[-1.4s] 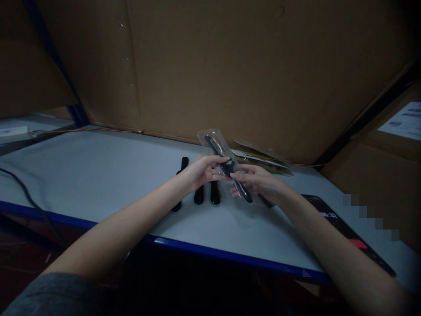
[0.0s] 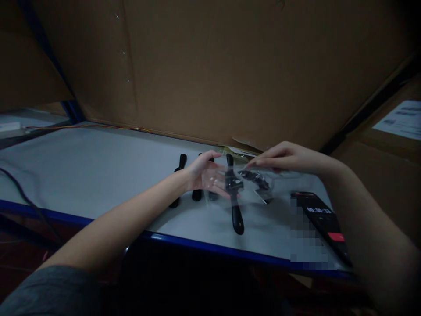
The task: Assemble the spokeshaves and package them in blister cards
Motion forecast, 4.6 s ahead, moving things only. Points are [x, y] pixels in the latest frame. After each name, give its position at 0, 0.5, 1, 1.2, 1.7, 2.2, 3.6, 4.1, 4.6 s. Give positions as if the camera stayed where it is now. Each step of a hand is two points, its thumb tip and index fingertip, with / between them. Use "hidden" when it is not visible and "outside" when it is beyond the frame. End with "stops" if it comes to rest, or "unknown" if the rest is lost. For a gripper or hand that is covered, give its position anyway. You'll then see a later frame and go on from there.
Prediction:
black assembled spokeshave: [234, 185] [229, 197] [225, 168] [218, 156] [222, 148] [208, 162] [207, 164] [207, 165] [210, 168]
clear plastic blister shell: [242, 183] [228, 209] [227, 173] [216, 154] [219, 142] [201, 154] [206, 168] stops
yellow and white backing card: hidden hidden hidden hidden hidden [254, 148] [254, 148] [249, 146] [248, 132]
left hand: [226, 156]/[238, 174] [236, 199]/[239, 191] [227, 174]/[227, 164] [223, 164]/[218, 149] [229, 157]/[215, 142] [209, 151]/[212, 152] [211, 154]/[206, 152] [211, 155]/[205, 152] [212, 157]/[211, 155]

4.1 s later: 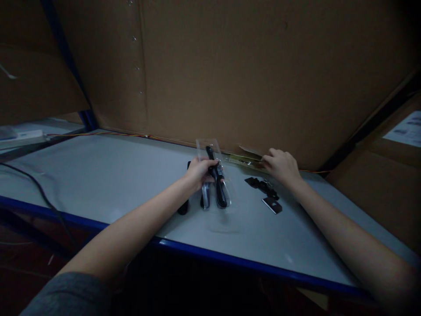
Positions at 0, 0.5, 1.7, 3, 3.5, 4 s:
black assembled spokeshave: [216, 172] [218, 175] [223, 195] [229, 206] [228, 210] [227, 213]
clear plastic blister shell: [214, 176] [216, 177] [216, 205] [223, 214] [223, 216] [222, 218]
yellow and white backing card: [258, 154] [258, 142] [260, 164] [317, 160] [315, 161] [313, 162]
left hand: [220, 163]/[214, 159] [221, 164]/[220, 162] [241, 184]/[244, 175] [244, 200]/[246, 193] [242, 208]/[247, 198] [242, 212]/[247, 199]
right hand: [264, 162]/[265, 163] [272, 145]/[268, 142] unknown

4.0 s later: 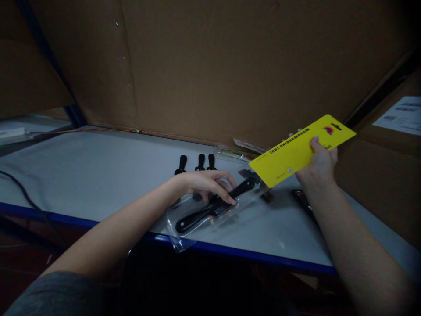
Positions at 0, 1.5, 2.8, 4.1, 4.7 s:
black assembled spokeshave: [218, 205] [199, 224] hidden [144, 160] [144, 160]
clear plastic blister shell: [214, 211] [196, 236] hidden [143, 163] [143, 163]
yellow and white backing card: [303, 151] [227, 178] [167, 138] [141, 166] [141, 166]
black spokeshave body: [180, 171] [180, 171] [180, 171] [182, 178] [193, 160]
left hand: [233, 204]/[238, 191] [235, 182]/[236, 178] [173, 139]/[173, 128] [193, 176]/[174, 174] [205, 155]/[195, 156]
right hand: [313, 140]/[326, 136] [250, 156]/[259, 146] [257, 146]/[255, 141] [253, 158]/[255, 162] [247, 159]/[245, 155]

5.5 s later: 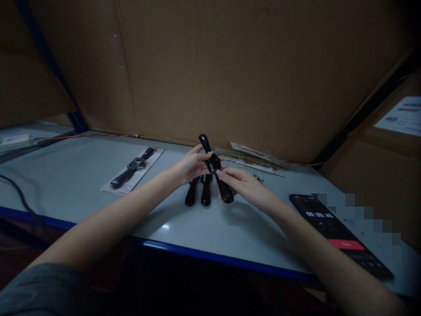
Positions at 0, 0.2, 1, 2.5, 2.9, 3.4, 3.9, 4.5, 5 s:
black spokeshave body: [214, 165] [207, 171] [201, 175] [207, 185] [211, 191] [209, 186] stops
shiny steel blade: hidden hidden hidden [252, 174] [223, 186] [219, 184] [220, 187] [217, 182] [217, 181]
small black blade cap: hidden hidden [257, 179] hidden hidden [237, 173] [236, 173] [234, 173] [230, 169]
left hand: [215, 157]/[215, 146] [209, 162]/[213, 159] [207, 167]/[210, 167] [213, 174]/[217, 178] [220, 180]/[224, 180] [217, 188]/[215, 173] [218, 181]/[223, 174] [217, 183]/[220, 173] [219, 186]/[218, 172]
right hand: [217, 173]/[219, 184] [242, 166]/[248, 172] [250, 184]/[256, 179] [247, 174]/[255, 176] [222, 184]/[226, 186] [219, 175]/[223, 179] [220, 181]/[228, 190] [228, 173]/[223, 166] [227, 172]/[230, 162]

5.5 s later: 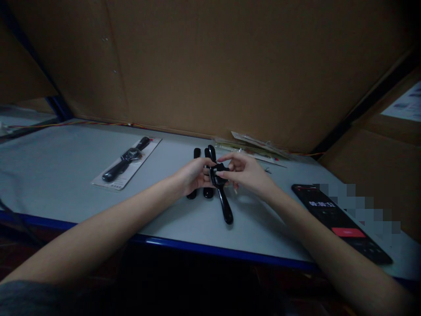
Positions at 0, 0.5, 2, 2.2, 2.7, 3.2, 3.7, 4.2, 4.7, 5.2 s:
small metal screw: hidden hidden hidden [256, 166] [229, 166] [222, 164] [217, 168] [217, 170] [217, 171] hidden
left hand: [216, 167]/[222, 169] [221, 172]/[223, 168] [216, 167]/[217, 161] [218, 168]/[218, 162] [220, 179]/[218, 164] [221, 178]/[220, 167] [218, 180]/[219, 166] stops
right hand: [217, 174]/[217, 163] [217, 180]/[214, 159] [256, 166]/[257, 166] [256, 163]/[259, 164] [229, 163]/[234, 157] [224, 165]/[222, 163] [222, 171]/[215, 169] [221, 174]/[212, 175] [223, 172]/[214, 173] [219, 171]/[215, 169]

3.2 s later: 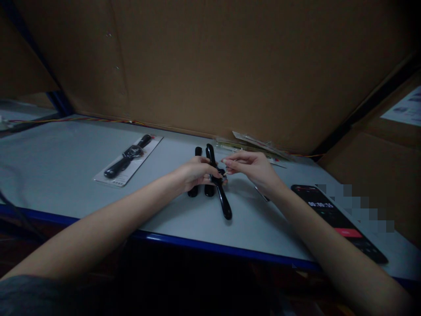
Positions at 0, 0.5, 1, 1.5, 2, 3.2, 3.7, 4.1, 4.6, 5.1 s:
small metal screw: [223, 162] [218, 167] [218, 169] [218, 170] hidden [218, 170] [218, 170] [218, 170] [218, 170] [219, 173]
right hand: [225, 163]/[223, 162] [223, 169]/[216, 168] [221, 173]/[213, 174] [224, 171]/[215, 172] [220, 170]/[216, 168] [223, 171]/[222, 174] [223, 173]/[228, 176] [219, 169]/[229, 182] [222, 174]/[218, 169] [225, 177]/[220, 174]

